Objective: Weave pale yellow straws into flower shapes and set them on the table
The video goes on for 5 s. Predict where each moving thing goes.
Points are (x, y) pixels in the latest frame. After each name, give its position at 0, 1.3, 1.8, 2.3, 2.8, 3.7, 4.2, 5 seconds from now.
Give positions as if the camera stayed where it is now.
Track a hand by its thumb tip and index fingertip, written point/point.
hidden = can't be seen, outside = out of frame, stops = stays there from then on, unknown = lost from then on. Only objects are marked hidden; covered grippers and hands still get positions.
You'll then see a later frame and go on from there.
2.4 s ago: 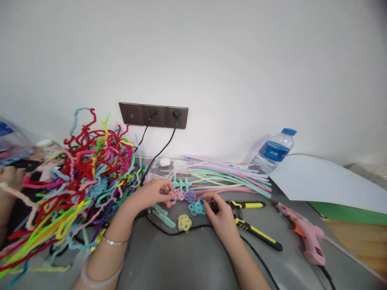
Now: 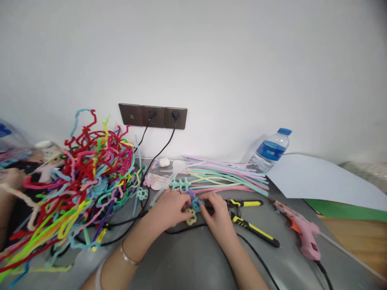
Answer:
left hand: (190, 213)/(189, 209) (171, 198)/(169, 203) (168, 190)/(166, 198) (165, 187)/(164, 192) (170, 175)/(163, 183) (164, 166)/(161, 171) (166, 168)/(164, 173) (168, 169)/(166, 174)
right hand: (201, 203)/(199, 202) (193, 221)/(185, 217) (203, 213)/(200, 214) (211, 235)/(208, 240) (246, 152)/(241, 153) (213, 173)/(210, 176) (221, 171)/(213, 161) (221, 172)/(214, 165)

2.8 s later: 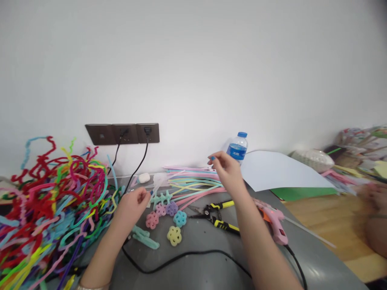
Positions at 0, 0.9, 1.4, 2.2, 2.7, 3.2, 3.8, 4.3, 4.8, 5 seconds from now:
left hand: (148, 194)/(142, 203) (140, 185)/(139, 191) (142, 187)/(141, 193) (145, 188)/(143, 194) stops
right hand: (213, 159)/(210, 161) (192, 182)/(190, 185) (199, 179)/(191, 170) (200, 180)/(193, 174) (199, 182)/(192, 177) (204, 182)/(198, 177) (204, 175)/(202, 177) (191, 177)/(187, 184) (200, 174)/(194, 171) (201, 174)/(195, 172)

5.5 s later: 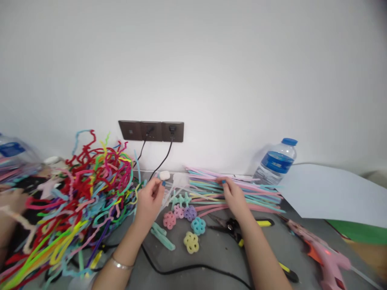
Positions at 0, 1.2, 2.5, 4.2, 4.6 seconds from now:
hot pink pipe cleaner: hidden hidden hidden outside (17, 210)
left hand: (162, 185)/(160, 192) (37, 215)/(42, 215) (59, 199)/(60, 200) outside/(36, 144) (38, 156)/(42, 171)

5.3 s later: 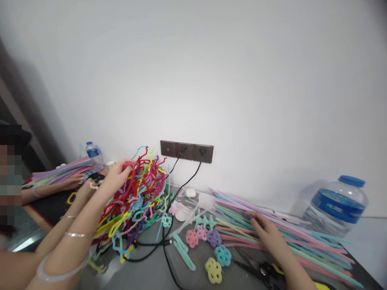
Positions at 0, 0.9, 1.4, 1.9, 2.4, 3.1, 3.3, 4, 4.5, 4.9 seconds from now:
hot pink pipe cleaner: hidden (138, 172) (134, 167) (148, 193) (147, 166) (154, 184) (151, 184) (157, 192) (157, 192) (157, 189)
tangled pile of colorful pipe cleaners: (135, 199) (135, 199) (135, 199) (135, 199) (134, 200) (132, 205) stops

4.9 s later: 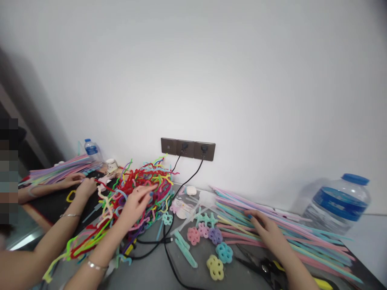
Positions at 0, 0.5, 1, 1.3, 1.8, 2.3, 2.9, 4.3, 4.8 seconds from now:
hot pink pipe cleaner: (157, 187) (135, 192) (110, 197) (122, 204) (120, 217) (137, 251) (146, 257) hidden (103, 255)
left hand: (150, 193)/(157, 186) (117, 175)/(122, 181) (70, 177)/(68, 185) (94, 188)/(85, 185) (108, 196)/(108, 179) (125, 213)/(136, 221) outside (131, 215)/(132, 218) (133, 215)/(131, 218)

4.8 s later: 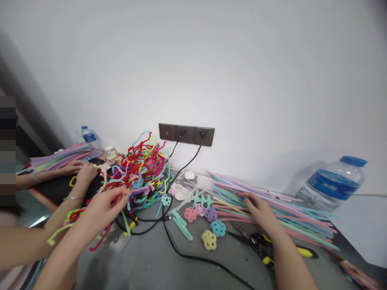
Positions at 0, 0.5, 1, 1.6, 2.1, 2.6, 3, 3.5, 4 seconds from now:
hot pink pipe cleaner: (105, 231) (111, 219) (168, 271) (211, 262) (238, 209) (241, 199) (242, 195) (212, 181) (222, 184)
left hand: (131, 196)/(130, 200) (119, 193)/(120, 200) (164, 232)/(169, 237) (217, 221)/(221, 223) (207, 197)/(209, 203) (198, 189)/(201, 196) (197, 187)/(197, 195) (189, 180)/(192, 184) (200, 188)/(204, 194)
right hand: (244, 198)/(238, 196) (244, 198)/(238, 196) (245, 198)/(240, 197) (216, 224)/(204, 217) (229, 191)/(224, 199) (235, 193)/(231, 197) (245, 196)/(241, 203) (262, 188)/(260, 201) (234, 199)/(218, 183)

